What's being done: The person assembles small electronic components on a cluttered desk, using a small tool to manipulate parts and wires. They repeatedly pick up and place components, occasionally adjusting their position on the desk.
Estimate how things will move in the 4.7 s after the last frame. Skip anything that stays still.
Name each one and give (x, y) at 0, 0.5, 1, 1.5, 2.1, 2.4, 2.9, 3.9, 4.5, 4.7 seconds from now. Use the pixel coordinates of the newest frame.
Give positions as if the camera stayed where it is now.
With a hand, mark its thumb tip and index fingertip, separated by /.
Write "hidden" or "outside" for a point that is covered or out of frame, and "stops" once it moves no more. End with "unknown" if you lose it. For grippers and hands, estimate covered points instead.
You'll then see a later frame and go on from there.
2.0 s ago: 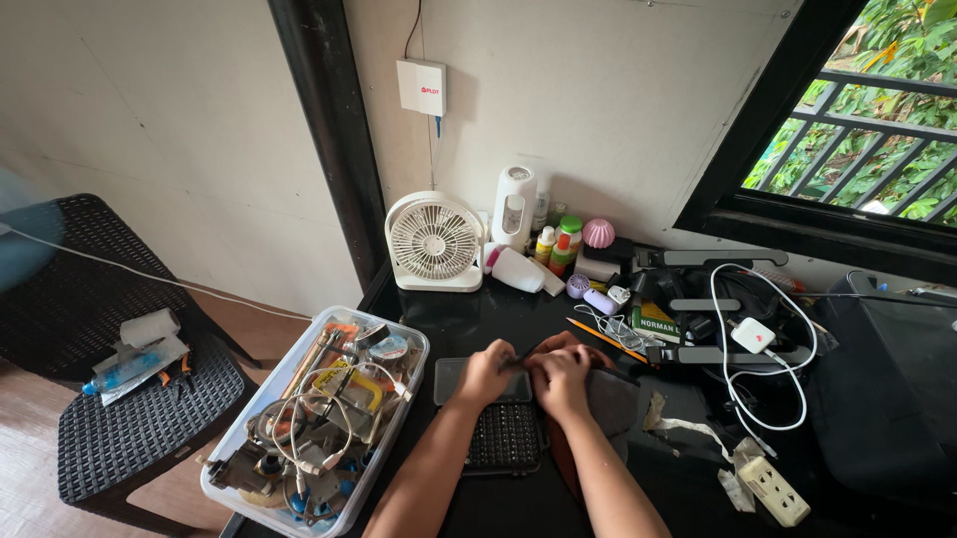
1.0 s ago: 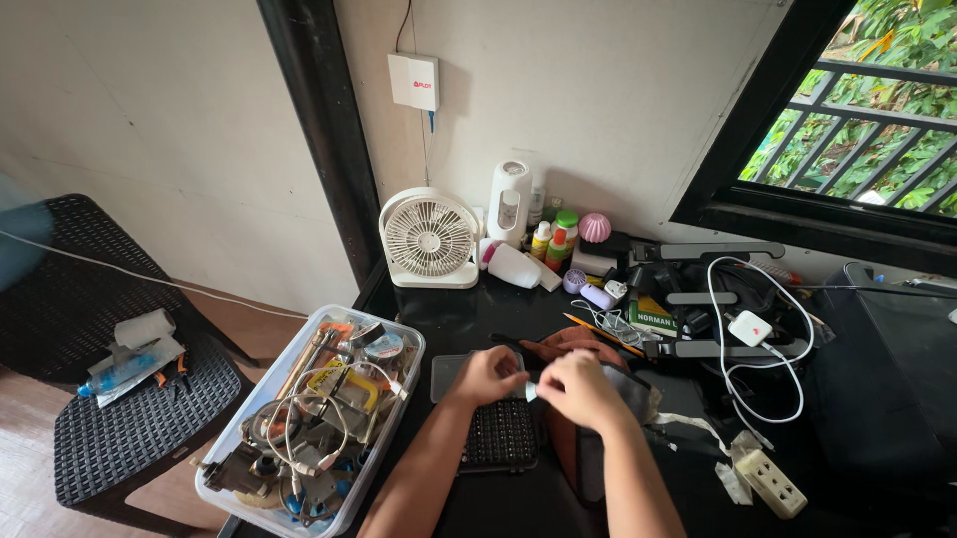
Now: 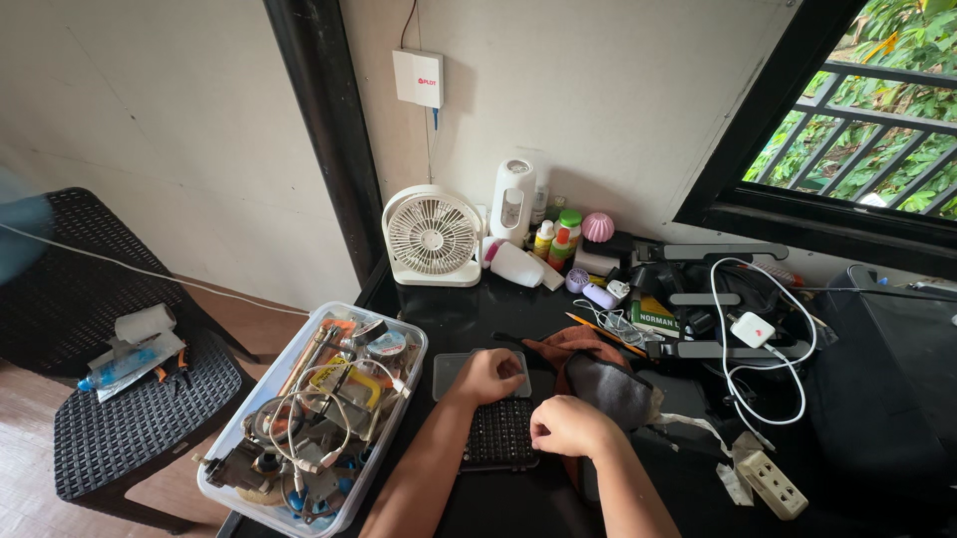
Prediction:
right hand: (538, 447)/(542, 442) (537, 445)/(539, 443) (540, 451)/(541, 446) (542, 449)/(541, 445) (564, 457)/(543, 454) (562, 459)/(540, 455) (562, 455)/(537, 450) (531, 395)/(530, 393) (527, 366)/(523, 365) (524, 360)/(524, 354)

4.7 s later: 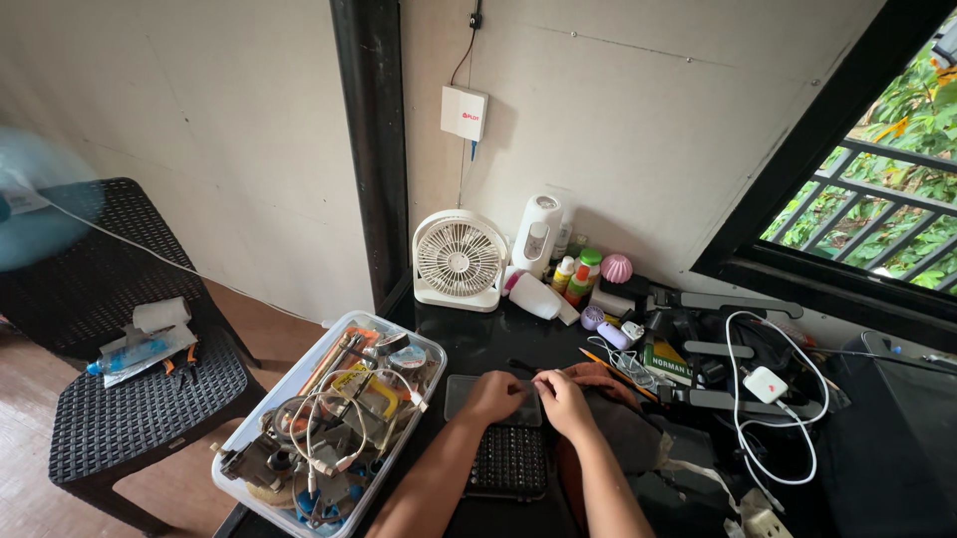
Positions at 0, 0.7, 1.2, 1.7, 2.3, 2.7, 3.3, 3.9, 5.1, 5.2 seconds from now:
small metal screwdriver bit: hidden hidden hidden hidden hidden (529, 429) (526, 389) (524, 390) (527, 383) (527, 383)
right hand: (536, 383)/(537, 378) (543, 389)/(540, 381) (546, 393)/(533, 384) (546, 395)/(534, 385) (535, 396)/(534, 388) (537, 437)/(531, 431) (533, 396)/(532, 391) (528, 389)/(531, 388) (527, 392)/(531, 375) (528, 388)/(532, 373)

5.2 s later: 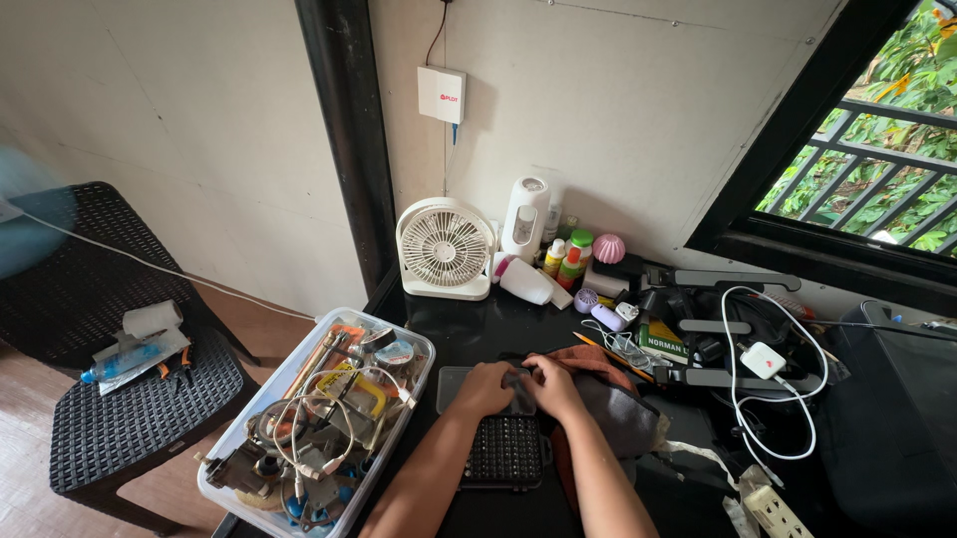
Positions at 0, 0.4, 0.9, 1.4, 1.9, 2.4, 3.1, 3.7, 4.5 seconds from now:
small metal screwdriver bit: hidden hidden (519, 432) (507, 437) (507, 406) (517, 406) hidden hidden hidden
small metal screwdriver bit: hidden hidden hidden hidden hidden hidden hidden (513, 468) (518, 403)
left hand: (508, 389)/(513, 374) (517, 378)/(511, 364) (514, 389)/(515, 379) (504, 398)/(504, 389) (499, 416)/(504, 408) (498, 418)/(510, 407) (499, 420)/(510, 403) (500, 410)/(508, 397) (494, 410)/(505, 399)
right hand: (522, 380)/(526, 365) (533, 432)/(530, 422) (525, 435)/(524, 429) (513, 440)/(512, 437) (506, 402)/(512, 397) (527, 384)/(522, 382) (518, 457)/(517, 446) (525, 472)/(516, 466) (520, 408)/(523, 404)

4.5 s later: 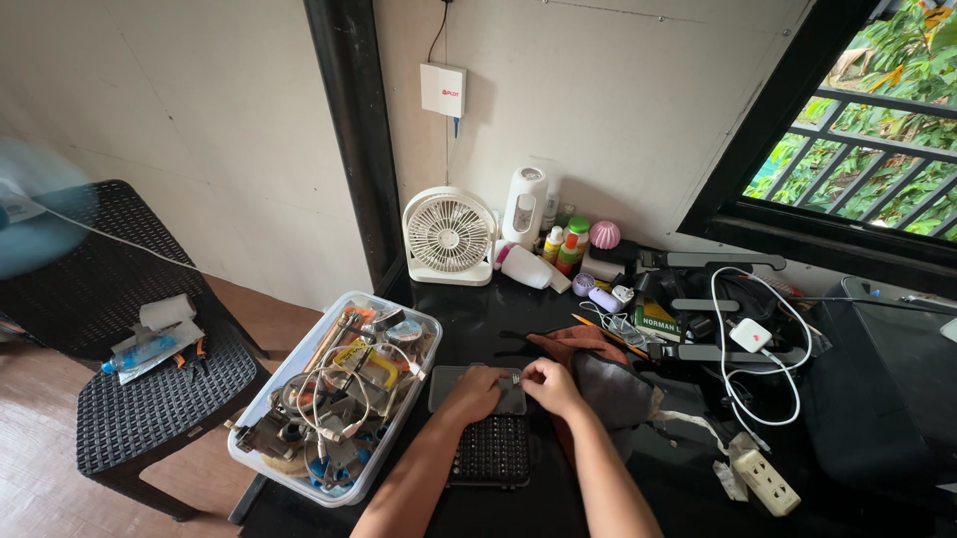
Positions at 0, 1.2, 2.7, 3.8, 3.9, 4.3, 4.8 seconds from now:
small metal screwdriver bit: hidden hidden (517, 439) (505, 384) (514, 375) stops
left hand: (496, 383)/(507, 374) (492, 390)/(506, 377) (498, 392)/(507, 377) (498, 388)/(501, 385) (497, 388)/(501, 384) (497, 392)/(492, 389) (496, 391)/(501, 387)
right hand: (521, 383)/(523, 379) (524, 381)/(515, 380) (522, 444)/(516, 437) (511, 385)/(516, 376) stops

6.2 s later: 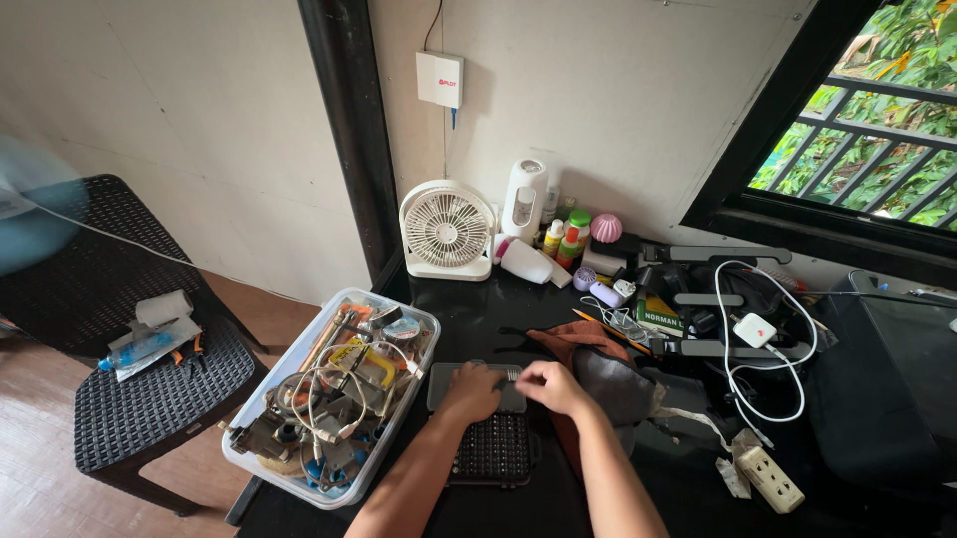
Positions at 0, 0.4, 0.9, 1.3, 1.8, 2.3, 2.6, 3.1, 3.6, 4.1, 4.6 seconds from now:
small metal screwdriver bit: hidden (520, 446) (518, 444) (512, 382) (501, 380) (512, 372) stops
right hand: (518, 388)/(518, 383) (526, 449)/(519, 441) (525, 449)/(520, 442) (518, 389)/(520, 384) (502, 384)/(505, 377) (517, 368)/(515, 363) (516, 369)/(514, 364) (510, 377)/(510, 372) stops

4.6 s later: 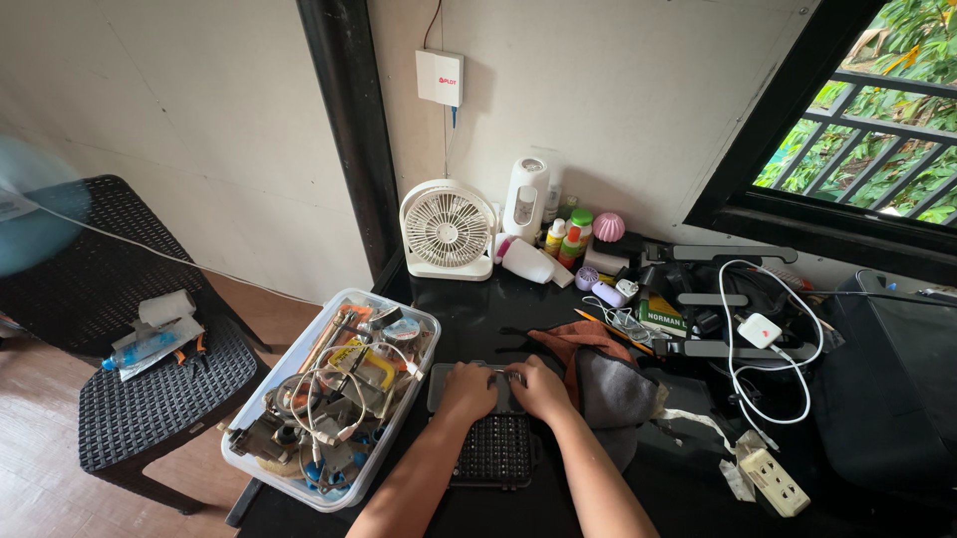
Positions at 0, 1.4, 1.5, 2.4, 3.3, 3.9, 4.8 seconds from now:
small metal screwdriver bit: hidden hidden hidden (520, 452) (520, 382) (509, 375) (503, 380)
right hand: (511, 379)/(507, 371) (519, 377)/(512, 371) (519, 377)/(511, 371) (526, 454)/(519, 444) (524, 385)/(524, 382) (513, 375)/(514, 371) (501, 394)/(512, 375)

